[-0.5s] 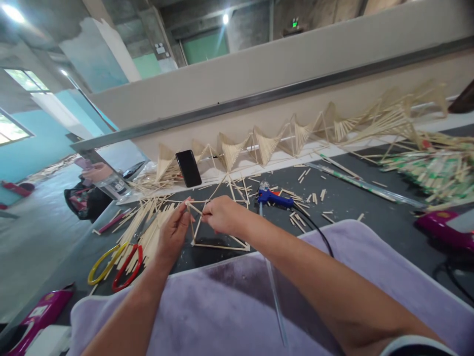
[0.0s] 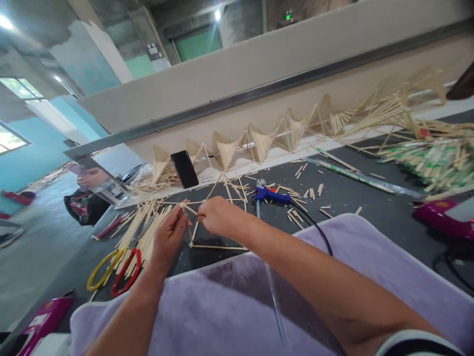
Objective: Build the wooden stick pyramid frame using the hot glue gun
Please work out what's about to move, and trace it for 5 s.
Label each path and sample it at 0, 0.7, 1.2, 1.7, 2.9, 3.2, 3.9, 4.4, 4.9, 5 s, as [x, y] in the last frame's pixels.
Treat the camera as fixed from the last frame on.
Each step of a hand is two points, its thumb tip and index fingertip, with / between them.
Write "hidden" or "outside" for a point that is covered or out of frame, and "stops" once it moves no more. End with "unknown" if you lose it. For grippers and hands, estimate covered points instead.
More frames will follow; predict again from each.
right hand: [201, 219]/[204, 224] [200, 219]/[202, 223] [193, 220]/[196, 224] [194, 214]/[197, 220] [191, 218]/[191, 224] [191, 217]/[190, 223] [191, 218]/[191, 226] [189, 216]/[190, 221] [197, 215]/[194, 220] [200, 211]/[196, 214]

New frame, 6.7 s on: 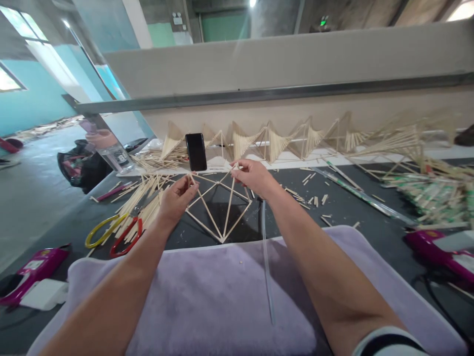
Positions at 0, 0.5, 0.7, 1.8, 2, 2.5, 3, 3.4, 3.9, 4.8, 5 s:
wooden stick pyramid frame: [220, 200] [216, 199] [216, 199] [215, 201] [215, 200] [215, 200] [211, 203] [209, 203] [211, 202] [221, 200] [220, 199]
right hand: [232, 172]/[230, 166] [229, 174]/[228, 169] [228, 174]/[227, 169] [229, 176]/[227, 170] [229, 176]/[227, 169] [241, 160]/[241, 155] [252, 155]/[247, 148] [282, 198]/[278, 185] stops

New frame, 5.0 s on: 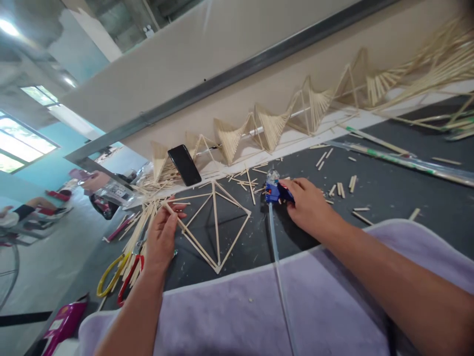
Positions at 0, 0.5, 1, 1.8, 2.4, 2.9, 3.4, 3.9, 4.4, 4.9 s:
wooden stick pyramid frame: [211, 222] [211, 222] [206, 226] [196, 236] [199, 233] [199, 235] [201, 231] stops
left hand: [176, 214]/[180, 204] [175, 215]/[179, 204] [173, 217]/[178, 205] stops
right hand: [290, 200]/[278, 182] [290, 201]/[277, 184] [289, 205]/[274, 184] [190, 244]/[188, 231] [190, 245]/[191, 235] [197, 255]/[197, 256] [187, 252]/[173, 228] [188, 254]/[176, 226] [188, 232]/[178, 207] [219, 194]/[208, 178]

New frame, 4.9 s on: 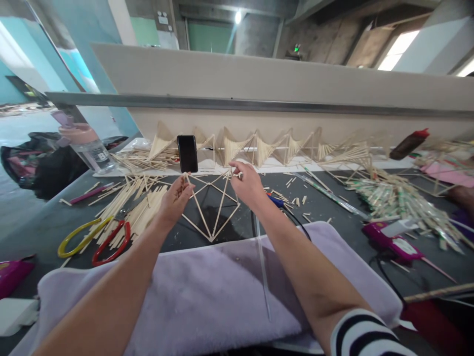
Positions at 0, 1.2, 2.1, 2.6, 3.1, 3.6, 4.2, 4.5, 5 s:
right hand: [235, 178]/[228, 165] [220, 184]/[212, 174] [202, 217]/[192, 198] [203, 216]/[192, 198] [203, 216]/[192, 198] [202, 215]/[193, 198] [230, 173]/[228, 160] [227, 177]/[225, 166] [228, 179]/[225, 167]

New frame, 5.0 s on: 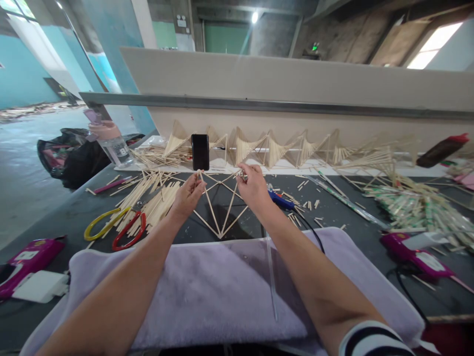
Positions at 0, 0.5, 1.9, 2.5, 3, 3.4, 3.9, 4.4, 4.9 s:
right hand: [239, 177]/[237, 166] [247, 169]/[247, 157] [212, 203]/[203, 197] stops

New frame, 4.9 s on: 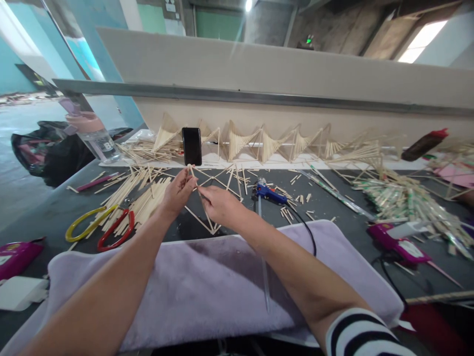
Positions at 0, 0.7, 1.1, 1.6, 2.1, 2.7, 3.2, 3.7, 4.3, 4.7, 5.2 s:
left hand: [196, 179]/[197, 168] [196, 178]/[195, 167] [194, 179]/[193, 166] [184, 204]/[180, 205] [186, 210]/[182, 212] [174, 198]/[177, 198] [178, 201]/[180, 201] [183, 201]/[184, 198] [186, 192]/[183, 181] [188, 204]/[186, 207] [201, 220]/[199, 220]
right hand: [203, 199]/[194, 192] [269, 150]/[261, 139] [271, 196]/[266, 184] [241, 197]/[240, 197] [241, 196]/[240, 199] [242, 196]/[243, 200] [242, 196]/[243, 201] [243, 194]/[244, 200] [243, 196]/[245, 201] [246, 182]/[239, 184] [235, 186]/[230, 185]

